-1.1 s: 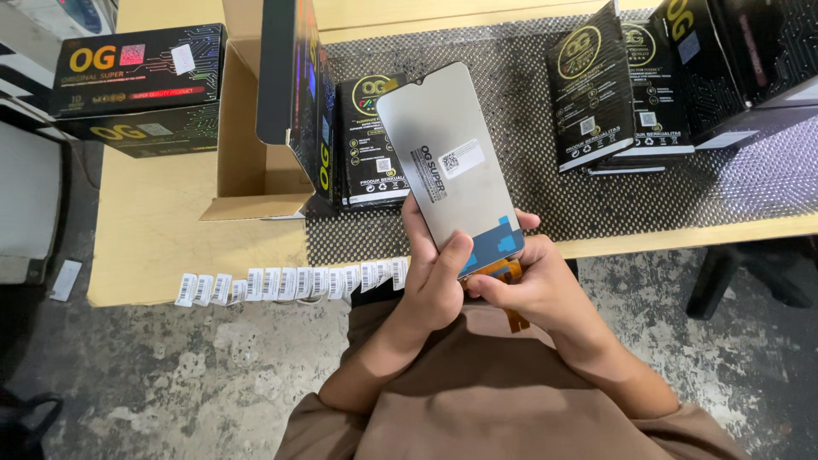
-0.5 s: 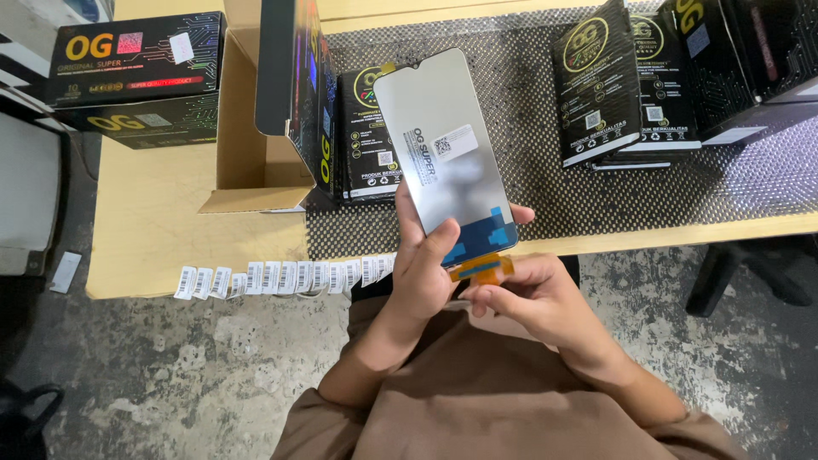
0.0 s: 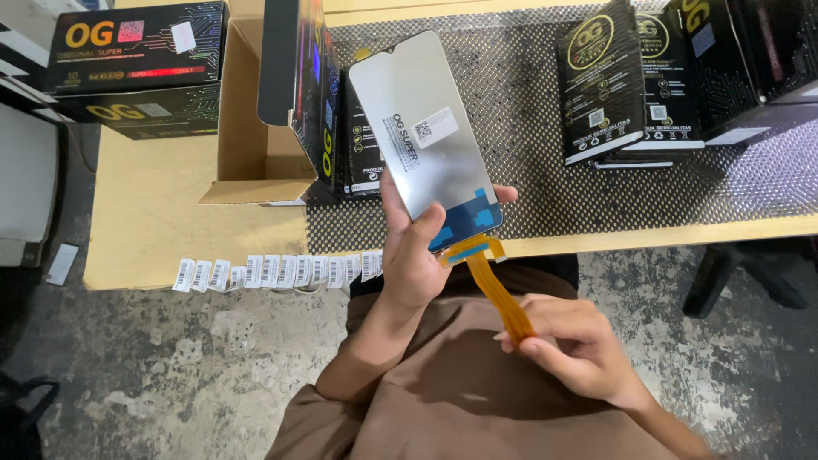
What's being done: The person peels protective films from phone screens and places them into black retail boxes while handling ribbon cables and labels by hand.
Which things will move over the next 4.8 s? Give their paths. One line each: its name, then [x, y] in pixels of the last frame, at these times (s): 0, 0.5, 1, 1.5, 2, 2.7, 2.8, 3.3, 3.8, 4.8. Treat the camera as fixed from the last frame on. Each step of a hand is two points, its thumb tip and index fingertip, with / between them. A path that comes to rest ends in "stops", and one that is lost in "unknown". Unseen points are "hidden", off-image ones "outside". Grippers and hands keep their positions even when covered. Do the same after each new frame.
phone screen with orange ribbon cable: [426, 141] [506, 168] [512, 189] [498, 177] [494, 175] [497, 172] [494, 172] [523, 178] [553, 184] [544, 180]
left hand: [440, 205]/[425, 143] [497, 252]/[476, 177] [511, 296]/[470, 193] [510, 275]/[463, 186] [506, 293]/[459, 192] [507, 289]/[469, 182] [517, 284]/[477, 189] [491, 256]/[491, 214] [505, 280]/[486, 199] [514, 273]/[524, 257]
right hand: [523, 341]/[511, 352] [636, 352]/[542, 259] [535, 283]/[525, 237] [543, 285]/[546, 267] [519, 293]/[514, 266] [519, 286]/[517, 256] [536, 289]/[532, 239] [536, 295]/[537, 185] [557, 214]/[545, 191] [591, 135]/[610, 131]

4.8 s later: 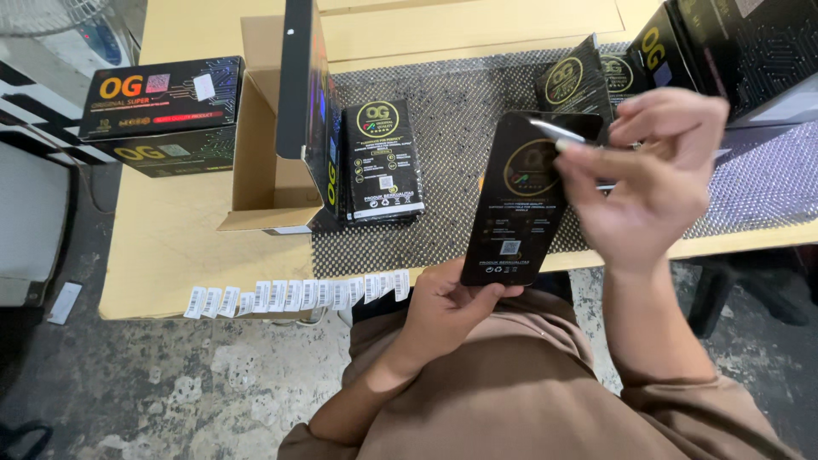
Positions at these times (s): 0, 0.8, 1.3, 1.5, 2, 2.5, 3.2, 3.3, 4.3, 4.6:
phone screen with orange ribbon cable: [525, 201] [473, 154] [467, 165] [464, 170] [453, 169] [462, 167] [472, 170] [472, 171] [525, 186] [530, 185]
clear protective film with gold logo: [527, 201] [479, 307] [440, 269] [427, 279] [433, 303] [478, 322] [543, 295] [543, 296] [524, 211] [540, 230]
left hand: [504, 286]/[512, 272] [479, 241]/[484, 247] [449, 239]/[487, 251] [461, 262]/[497, 270] [490, 255]/[531, 263] [452, 241]/[491, 245] [473, 251]/[490, 241] [472, 252]/[489, 241] [511, 267]/[504, 247] [512, 268]/[506, 242]
right hand: [559, 159]/[575, 156] [489, 385]/[493, 393] [419, 352]/[406, 339] [393, 354]/[400, 349] [407, 397]/[396, 391] [508, 416]/[496, 411] [604, 335]/[612, 320] [616, 322]/[621, 307] [563, 188]/[576, 166] [607, 215]/[620, 203]

